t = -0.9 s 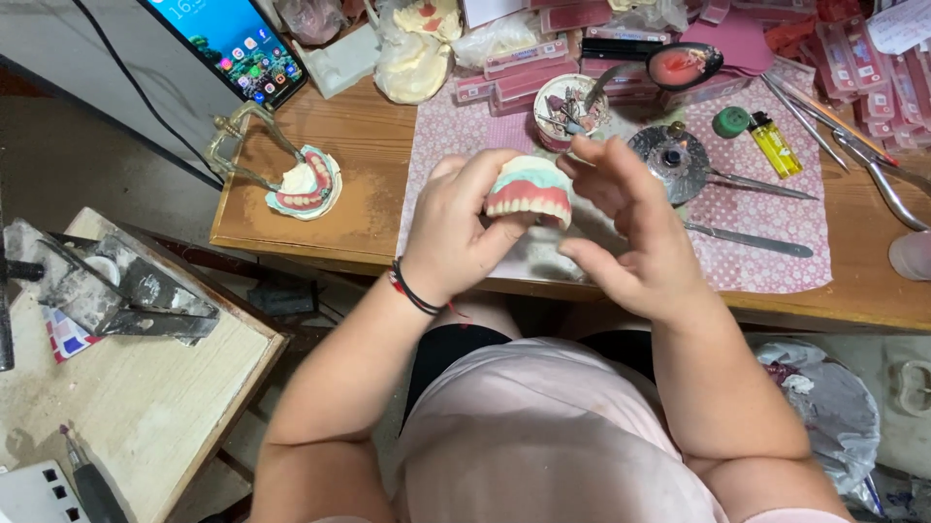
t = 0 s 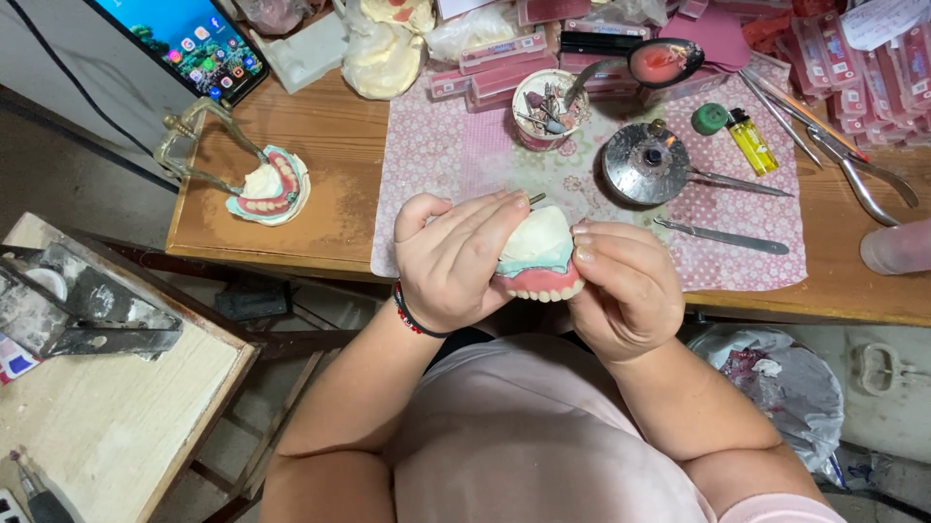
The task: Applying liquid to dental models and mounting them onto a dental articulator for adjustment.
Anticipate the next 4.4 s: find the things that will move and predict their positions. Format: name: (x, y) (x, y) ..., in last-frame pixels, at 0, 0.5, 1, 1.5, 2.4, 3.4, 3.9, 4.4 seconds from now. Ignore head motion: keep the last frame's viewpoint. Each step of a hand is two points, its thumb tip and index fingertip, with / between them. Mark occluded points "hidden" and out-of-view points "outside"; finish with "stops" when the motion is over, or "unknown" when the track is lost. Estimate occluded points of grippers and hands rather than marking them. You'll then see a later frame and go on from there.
upper denture on plaster dental model: (537, 256) (532, 264) (533, 275) (533, 286) (522, 297) (552, 286) (565, 275) (562, 268)
left hand: (546, 286)/(530, 204) (539, 294)/(523, 210) (538, 312)/(523, 221) (541, 328)/(522, 233) (534, 339)/(509, 235) (554, 317)/(551, 232) (555, 260)/(560, 232) (547, 246)/(554, 227)
right hand: (554, 273)/(573, 256) (552, 285)/(566, 269) (550, 298)/(571, 276) (557, 305)/(613, 309) (580, 340)/(639, 284) (610, 285)/(577, 234) (573, 301)/(548, 210) (550, 296)/(534, 204)

